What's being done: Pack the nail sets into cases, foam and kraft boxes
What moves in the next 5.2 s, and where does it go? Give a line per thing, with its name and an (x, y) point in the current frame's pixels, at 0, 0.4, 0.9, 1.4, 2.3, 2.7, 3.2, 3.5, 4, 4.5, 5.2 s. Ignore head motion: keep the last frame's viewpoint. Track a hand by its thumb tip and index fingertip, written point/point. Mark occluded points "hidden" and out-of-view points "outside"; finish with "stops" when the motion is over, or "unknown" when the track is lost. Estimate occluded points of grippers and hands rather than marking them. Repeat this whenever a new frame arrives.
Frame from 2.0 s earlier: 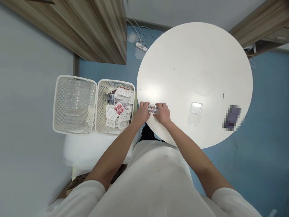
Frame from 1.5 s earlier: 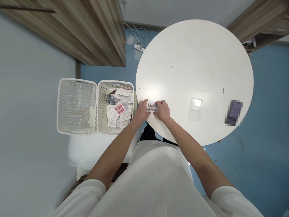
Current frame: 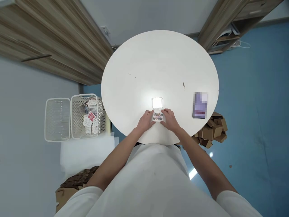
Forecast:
white card of press-on nails: (158, 116) (158, 115) (157, 115) (156, 118) (148, 153) (150, 155) (150, 156) (153, 156) (161, 147) (166, 144) (135, 127)
clear hinged plastic case: (158, 107) (158, 107) (158, 109) (156, 113) (149, 145) (151, 154) (150, 154) (153, 156) (161, 147) (166, 144) (135, 127)
left hand: (154, 123)/(154, 112) (154, 121)/(154, 110) (154, 122)/(152, 109) (153, 121)/(150, 116) (140, 153)/(143, 142) (142, 155)/(145, 143) (141, 154)/(146, 147) (149, 161)/(152, 151) (153, 163)/(148, 138) (164, 157)/(159, 135) (134, 135)/(129, 123)
right hand: (161, 122)/(160, 111) (161, 120)/(160, 111) (161, 122)/(161, 110) (162, 121)/(160, 112) (158, 147)/(157, 136) (164, 159)/(161, 143) (157, 167)/(162, 145) (156, 164)/(163, 144) (166, 154)/(171, 136) (173, 148)/(173, 132) (141, 134)/(138, 123)

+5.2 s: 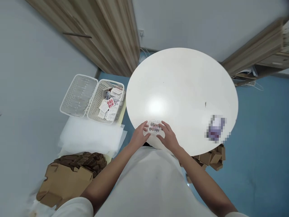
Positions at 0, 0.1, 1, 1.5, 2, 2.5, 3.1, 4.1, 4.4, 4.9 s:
white card of press-on nails: (154, 127) (150, 123) (138, 104) stops
clear hinged plastic case: (154, 127) (150, 123) (138, 104) stops
white foam wrapping sheet: (91, 136) (91, 136) (91, 136) (91, 136) (91, 136) (91, 136) (91, 136) (84, 133) (81, 133) (84, 134)
left hand: (151, 134)/(149, 122) (147, 131)/(146, 120) (136, 113)/(134, 102) (137, 118)/(130, 106) (136, 151)/(131, 140) (106, 168)/(104, 156) (88, 150)/(91, 143) (97, 135)/(100, 135) (98, 135)/(101, 135) (96, 137)/(100, 139)
right hand: (158, 136)/(158, 125) (154, 132)/(154, 121) (141, 111)/(141, 103) (141, 116)/(145, 104) (148, 141)/(146, 130) (121, 152)/(116, 144) (114, 147)/(111, 140) (104, 140)/(98, 133) (107, 142)/(100, 135) (95, 136)/(93, 131)

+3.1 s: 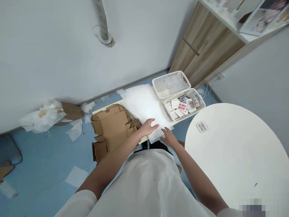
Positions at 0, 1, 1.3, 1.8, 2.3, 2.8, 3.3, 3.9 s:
white foam wrapping sheet: (144, 108) (144, 105) (144, 104) (144, 105) (145, 107) (164, 131) (202, 140) (222, 171)
left hand: (158, 125)/(155, 120) (152, 116)/(150, 117) (154, 116)/(154, 118) (150, 116)/(151, 120) (152, 117)/(151, 118) (161, 132)/(154, 127) unknown
right hand: (161, 138)/(161, 130) (154, 124)/(154, 115) (154, 127)/(153, 118) (155, 117)/(156, 112) (159, 119)/(155, 114) (182, 137)/(174, 129) (224, 166)/(220, 156) (226, 186)/(229, 179)

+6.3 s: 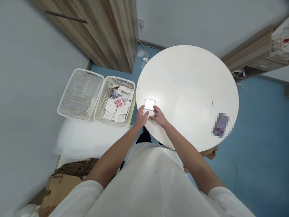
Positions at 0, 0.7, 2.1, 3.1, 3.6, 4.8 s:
white card of press-on nails: (150, 105) (185, 127) (186, 131) hidden hidden hidden
clear hinged plastic case: (150, 105) (187, 129) (191, 137) stops
left hand: (147, 112)/(145, 105) (179, 132)/(180, 126) (174, 148)/(179, 139) (173, 130)/(171, 131) (174, 132)/(180, 131) (177, 131)/(176, 129)
right hand: (149, 118)/(153, 105) (187, 141)/(187, 129) (184, 144)/(182, 144) (192, 135)/(190, 138) (189, 137)/(184, 134) (189, 133)/(186, 130)

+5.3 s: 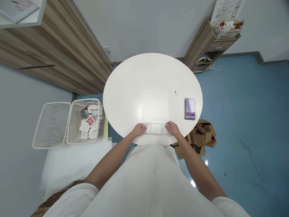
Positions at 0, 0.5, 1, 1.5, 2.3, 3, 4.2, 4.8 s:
white foam wrapping sheet: (155, 112) (155, 112) (155, 117) (153, 117) (152, 116) (152, 116) (153, 121) (153, 121)
left hand: (146, 128)/(144, 130) (146, 129)/(142, 123) (152, 139)/(154, 131) (151, 134)/(151, 129) (143, 126)/(141, 128) (150, 132)/(151, 123) (141, 126)/(138, 129) (144, 130)/(145, 123)
right hand: (166, 126)/(166, 126) (166, 127)/(168, 119) (159, 138)/(157, 131) (159, 132)/(157, 129) (163, 122)/(164, 119) (158, 133)/(155, 124) (161, 124)/(161, 125) (166, 127)/(170, 121)

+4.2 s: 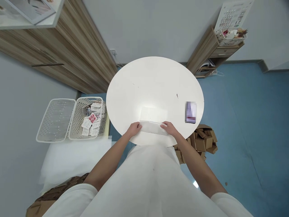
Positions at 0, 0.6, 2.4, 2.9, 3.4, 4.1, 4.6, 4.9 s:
white foam wrapping sheet: (153, 122) (154, 122) (147, 126) (145, 128) (146, 125) (146, 124) (149, 126) (148, 126)
left hand: (141, 127)/(138, 129) (144, 130)/(146, 123) (145, 141)/(142, 130) (137, 136)/(134, 136) (147, 136)/(145, 135) (146, 137)/(148, 132) (148, 141)/(150, 131) (146, 143)/(148, 131)
right hand: (161, 126)/(161, 127) (166, 129)/(171, 124) (154, 135)/(153, 126) (149, 137)/(149, 127) unknown

